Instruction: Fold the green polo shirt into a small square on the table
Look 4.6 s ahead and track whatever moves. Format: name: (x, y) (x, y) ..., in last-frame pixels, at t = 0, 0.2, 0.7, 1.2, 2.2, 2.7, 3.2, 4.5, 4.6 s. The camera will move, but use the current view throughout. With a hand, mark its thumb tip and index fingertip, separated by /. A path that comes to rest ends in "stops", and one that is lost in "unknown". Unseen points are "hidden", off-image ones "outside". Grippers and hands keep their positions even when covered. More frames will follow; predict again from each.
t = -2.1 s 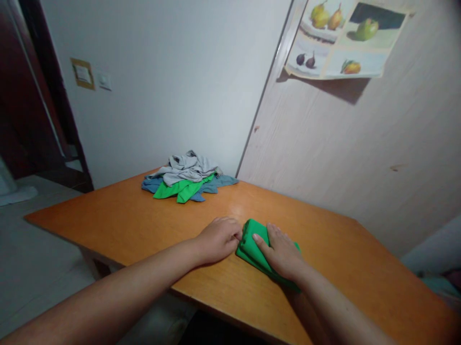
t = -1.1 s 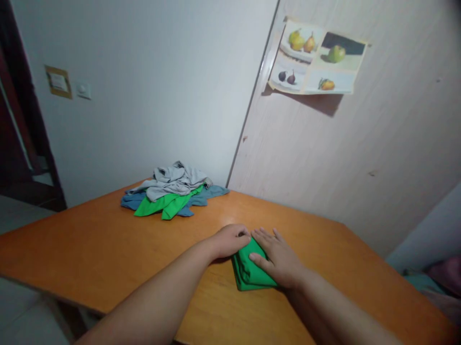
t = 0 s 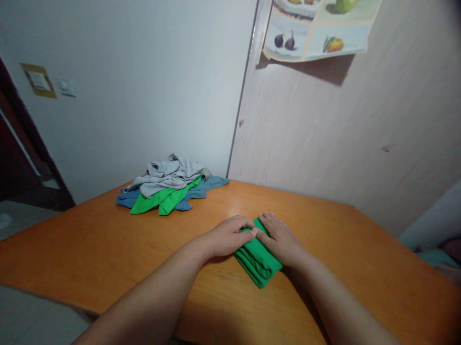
green polo shirt: (258, 253) (265, 248) (263, 245) (267, 247) (273, 246) (274, 239) (253, 240) (244, 252) (245, 252)
left hand: (256, 235)/(259, 235) (257, 235)/(262, 229) (255, 233)/(259, 227) (254, 217)/(262, 222) (274, 273)/(273, 236) (275, 266)/(275, 257) (228, 206)/(222, 204) (234, 222)/(235, 217) (227, 216)/(231, 215)
right hand: (254, 231)/(259, 217) (281, 215)/(277, 210) (283, 222)/(289, 234) (290, 216)/(289, 217) (289, 213)/(285, 221) (297, 211)/(292, 219) (287, 215)/(284, 221) (260, 238)/(258, 239) (260, 238)/(258, 239)

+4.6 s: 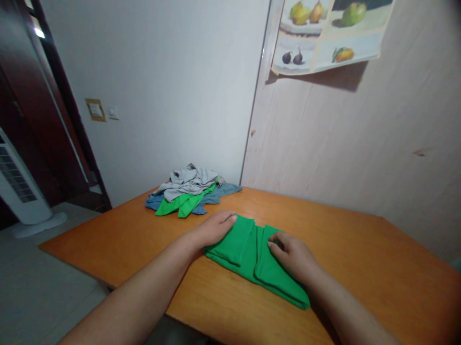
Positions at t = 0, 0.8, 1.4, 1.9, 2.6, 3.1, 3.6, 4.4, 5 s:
green polo shirt: (255, 257) (246, 259) (235, 250) (242, 247) stops
left hand: (238, 220)/(242, 220) (216, 224)/(218, 229) (204, 220)/(206, 211) (195, 217)/(199, 214) (193, 215)/(199, 213) (193, 215)/(196, 214) (191, 215)/(194, 213) (190, 210)/(186, 207) (193, 217)/(188, 212)
right hand: (271, 245)/(270, 245) (242, 241)/(235, 240) (205, 212)/(201, 207) (205, 262)/(205, 251) (188, 285)/(201, 265) (196, 278)/(203, 252) (196, 279)/(202, 254) (201, 275)/(197, 261) (189, 290)/(192, 264)

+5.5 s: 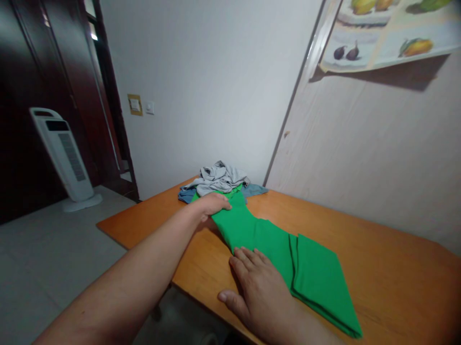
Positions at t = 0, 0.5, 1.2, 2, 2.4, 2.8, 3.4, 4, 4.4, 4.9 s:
green polo shirt: (279, 254) (280, 253) (294, 264) (303, 266) (290, 259) (290, 261) (283, 262) (283, 264) (287, 264) (287, 264)
left hand: (233, 210)/(231, 208) (241, 210)/(241, 207) (268, 233)/(270, 232) unknown
right hand: (222, 296)/(229, 264) (221, 298)/(226, 262) (215, 307)/(225, 259) (287, 240)/(276, 234) (266, 251)/(261, 233) (270, 247)/(261, 240) (261, 228)/(259, 229) (260, 225)/(258, 227) (250, 234)/(238, 224) (251, 232)/(248, 232)

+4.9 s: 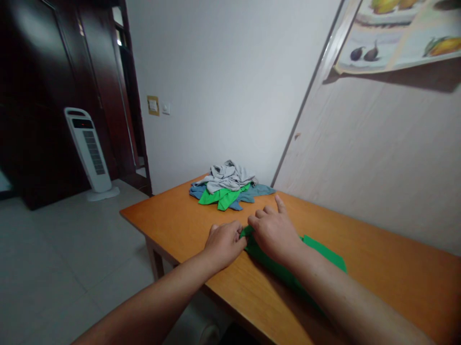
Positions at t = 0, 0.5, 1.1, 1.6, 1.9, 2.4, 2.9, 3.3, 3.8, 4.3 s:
left hand: (245, 238)/(240, 240) (238, 242)/(240, 239) (238, 234)/(242, 236) (253, 226)/(259, 228) (281, 227)/(286, 223) (288, 247)/(290, 235) (291, 248)/(289, 233) (291, 253)/(289, 233) (289, 254)/(289, 233) (292, 257)/(290, 233)
right hand: (256, 228)/(254, 228) (267, 247)/(264, 251) (270, 259)/(263, 258) (315, 233)/(303, 231) (323, 233)/(314, 230) (292, 248)/(293, 238) (327, 235)/(318, 236) (319, 242)/(318, 250) (297, 250)/(303, 245) (304, 250)/(301, 240)

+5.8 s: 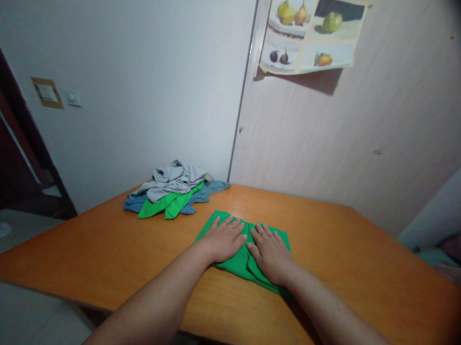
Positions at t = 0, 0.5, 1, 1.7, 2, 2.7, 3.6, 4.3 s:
green polo shirt: (246, 250) (245, 249) (244, 253) (262, 259) (261, 257) (264, 254) (241, 258) (242, 261)
left hand: (247, 237)/(246, 227) (246, 230)/(244, 223) (239, 249)/(239, 235) (252, 262)/(246, 247) (254, 275)/(257, 259) (257, 276)/(260, 261) (235, 297)/(238, 283) (213, 277)/(223, 274)

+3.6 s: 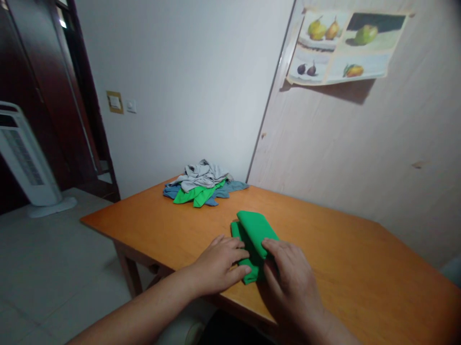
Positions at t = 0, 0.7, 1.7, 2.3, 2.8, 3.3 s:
green polo shirt: (256, 243) (256, 245) (260, 245) (260, 244) (259, 246) (271, 248)
left hand: (249, 272)/(251, 263) (232, 254)/(240, 253) (250, 262)/(261, 249) (250, 266)/(259, 260) (241, 273)/(258, 264) (273, 283)/(285, 270)
right hand: (269, 264)/(262, 248) (266, 285)/(251, 263) (281, 272)/(280, 253) (285, 266)/(286, 272) (287, 268)/(286, 273) unknown

